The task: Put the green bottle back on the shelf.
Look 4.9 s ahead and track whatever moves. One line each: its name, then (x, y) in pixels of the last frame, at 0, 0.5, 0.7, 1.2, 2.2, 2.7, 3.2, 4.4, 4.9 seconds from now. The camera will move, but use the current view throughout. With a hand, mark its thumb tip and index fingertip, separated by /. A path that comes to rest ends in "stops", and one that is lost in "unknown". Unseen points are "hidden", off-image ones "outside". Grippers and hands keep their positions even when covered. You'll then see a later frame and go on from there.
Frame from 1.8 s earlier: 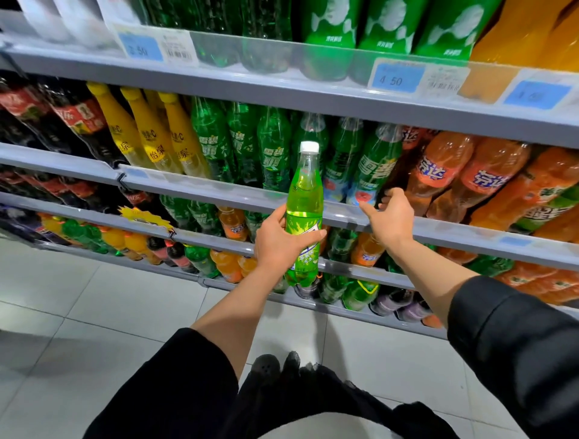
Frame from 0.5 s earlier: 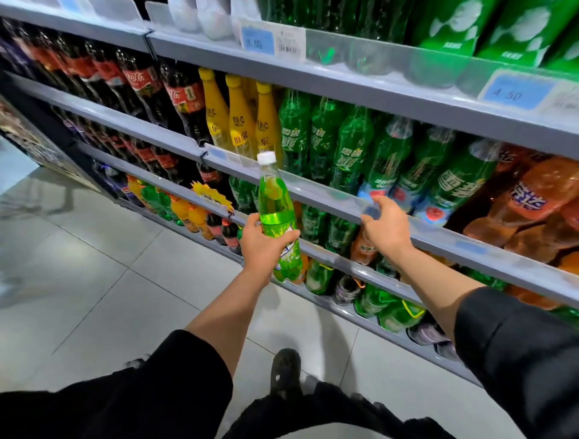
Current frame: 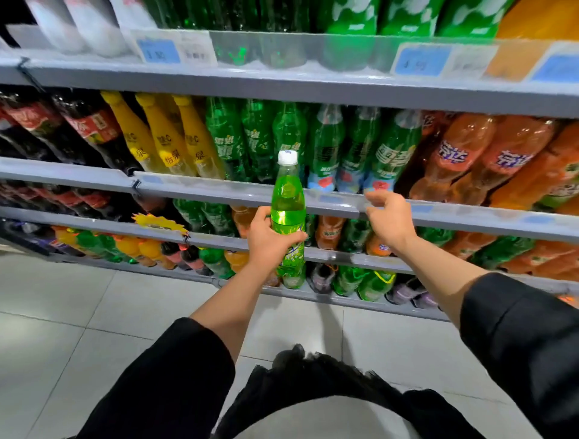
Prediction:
green soda bottle with white cap: (289, 220) (412, 210) (449, 204) (516, 199) (536, 206) (540, 211) (546, 235) (456, 153) (442, 151)
left hand: (306, 238)/(282, 218) (426, 240)/(404, 205) (464, 235)/(440, 201) (529, 230)/(505, 196) (570, 229)/(519, 204) (573, 235)/(526, 207) outside/(532, 224) (416, 205)/(405, 179) (430, 189)/(415, 149)
right hand: (368, 206)/(368, 194) (486, 215)/(483, 205) (529, 210)/(527, 198) outside outside outside (539, 220)/(540, 207) (445, 148)/(470, 131) (429, 155)/(451, 137)

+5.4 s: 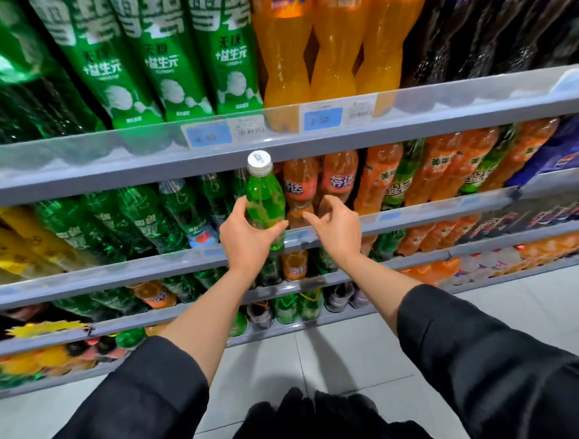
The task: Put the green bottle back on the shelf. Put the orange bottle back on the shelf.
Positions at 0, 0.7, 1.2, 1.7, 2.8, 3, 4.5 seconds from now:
green soda bottle with white cap: (266, 199) (275, 196) (290, 194) (296, 198) (280, 197) stops
orange Fanta bottle with pink label: (300, 188) (306, 186) (320, 184) stops
left hand: (288, 219)/(264, 208) (297, 215)/(273, 202) (310, 215)/(286, 200) (294, 225)/(280, 200) (249, 267)/(238, 234) (252, 270)/(237, 234) (214, 274)/(203, 243)
right hand: (305, 210)/(326, 198) (301, 209)/(313, 215) (315, 206)/(330, 210) (273, 206)/(293, 191) (276, 194)/(286, 202) (276, 195)/(289, 204) (258, 224)/(278, 218)

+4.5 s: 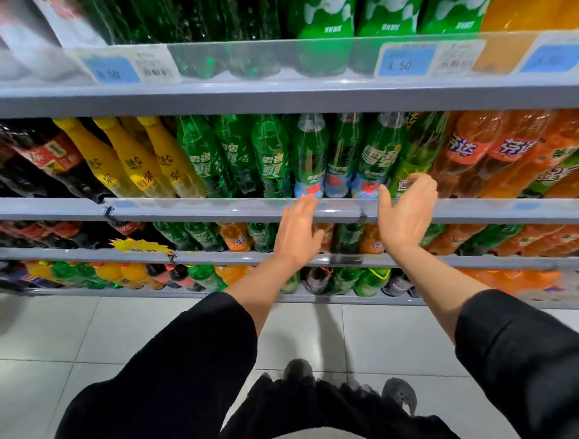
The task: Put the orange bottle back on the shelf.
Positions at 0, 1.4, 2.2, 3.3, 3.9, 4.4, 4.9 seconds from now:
green soda bottle with white cap: (552, 174) (552, 174) (573, 157) outside (496, 219) (410, 213) (406, 206)
left hand: (321, 228)/(314, 195) (424, 227)/(426, 202) (541, 199)/(518, 163) outside/(565, 155) (539, 237)/(506, 202) (450, 229)/(419, 199) (442, 222)/(413, 193)
right hand: (386, 184)/(410, 181) (481, 202)/(489, 199) outside outside (553, 163)/(542, 182) (493, 134)/(511, 146) (484, 126)/(512, 142)

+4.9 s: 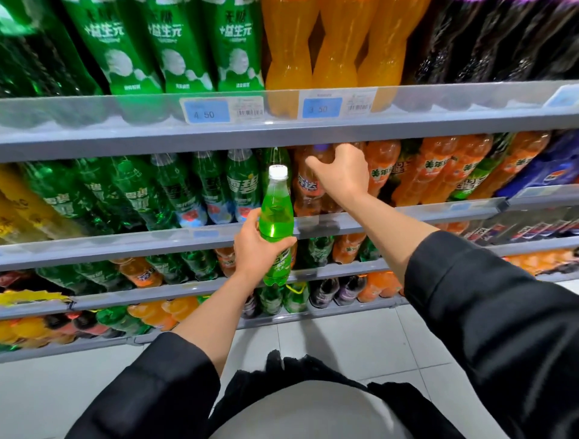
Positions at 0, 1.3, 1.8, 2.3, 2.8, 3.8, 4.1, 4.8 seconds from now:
green soda bottle with white cap: (277, 226) (254, 227) (248, 224) (303, 216) (390, 218) (353, 219) (339, 219) (336, 224)
orange Mirinda bottle: (380, 168) (380, 168) (380, 168) (380, 168) (380, 168) (380, 172) (376, 173) (403, 171)
left hand: (297, 238)/(273, 215) (279, 235)/(249, 219) (270, 237)/(241, 217) (322, 231)/(296, 204) (402, 236)/(384, 206) (376, 229)/(346, 206) (360, 230)/(334, 206) (354, 235)/(331, 213)
right hand: (308, 156)/(327, 168) (320, 160)/(317, 171) (327, 156)/(327, 168) (335, 157)/(345, 167) (440, 186)/(437, 191) (371, 198)/(383, 192) (361, 193)/(375, 197) (387, 190)/(411, 190)

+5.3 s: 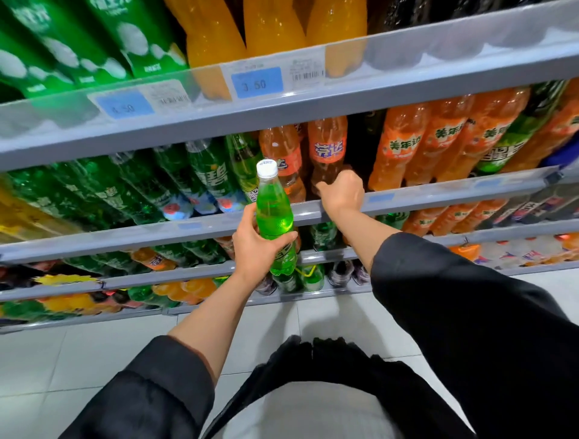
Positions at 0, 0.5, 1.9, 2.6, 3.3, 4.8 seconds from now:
green soda bottle with white cap: (275, 220) (271, 226) (276, 233) (277, 243) (284, 237) (285, 218)
orange Fanta bottle with blue cap: (327, 154) (343, 143) (330, 164) (321, 204) (326, 208) (320, 158)
left hand: (297, 234)/(269, 207) (293, 239)/(266, 212) (296, 251)/(273, 225) (298, 263)/(274, 232) (305, 256)/(281, 225) (307, 234)/(279, 210)
right hand: (320, 180)/(333, 185) (327, 171)/(348, 176) (347, 168)/(344, 172) (310, 210)/(315, 213) (319, 247)/(322, 221) (316, 192)/(323, 186)

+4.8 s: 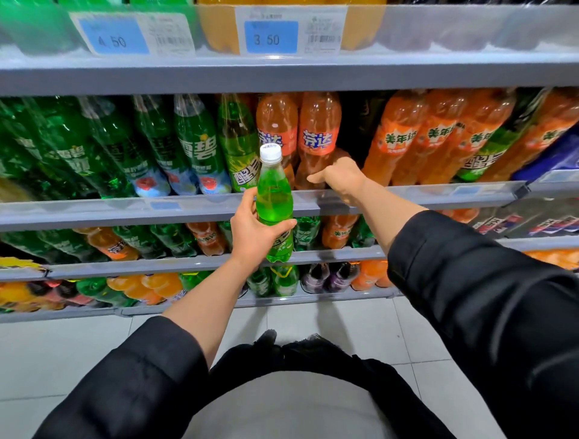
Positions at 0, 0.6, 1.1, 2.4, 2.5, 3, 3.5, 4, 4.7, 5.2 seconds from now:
green soda bottle with white cap: (274, 204) (317, 205) (314, 203) (332, 204) (330, 204) (333, 200) (351, 202) (366, 200) (368, 195) (441, 183)
orange Mirinda bottle: (394, 139) (392, 139) (379, 139) (354, 138) stops
orange Mirinda bottle: (431, 136) (431, 136) (431, 136) (425, 133) (418, 133) (391, 134) stops
orange Mirinda bottle: (468, 137) (468, 137) (468, 137) (468, 137) (468, 137) (468, 137) (471, 133) (466, 132) (426, 136) (453, 125)
left hand: (295, 222)/(268, 194) (336, 224)/(310, 195) (334, 222)/(310, 194) (352, 223)/(327, 194) (350, 222)/(325, 194) (353, 217)/(328, 191) (372, 222)/(347, 192) (387, 220)/(362, 190) (385, 216)/(362, 186) (464, 208)/(435, 177)
right hand: (307, 181)/(314, 176) (375, 171)/(403, 169) (357, 169)/(379, 178) (410, 162)/(420, 166) (402, 163)/(416, 165) (369, 165)/(390, 174) (434, 169)/(451, 171) (438, 161)/(457, 171) (398, 165)/(422, 173) (460, 165)/(452, 182)

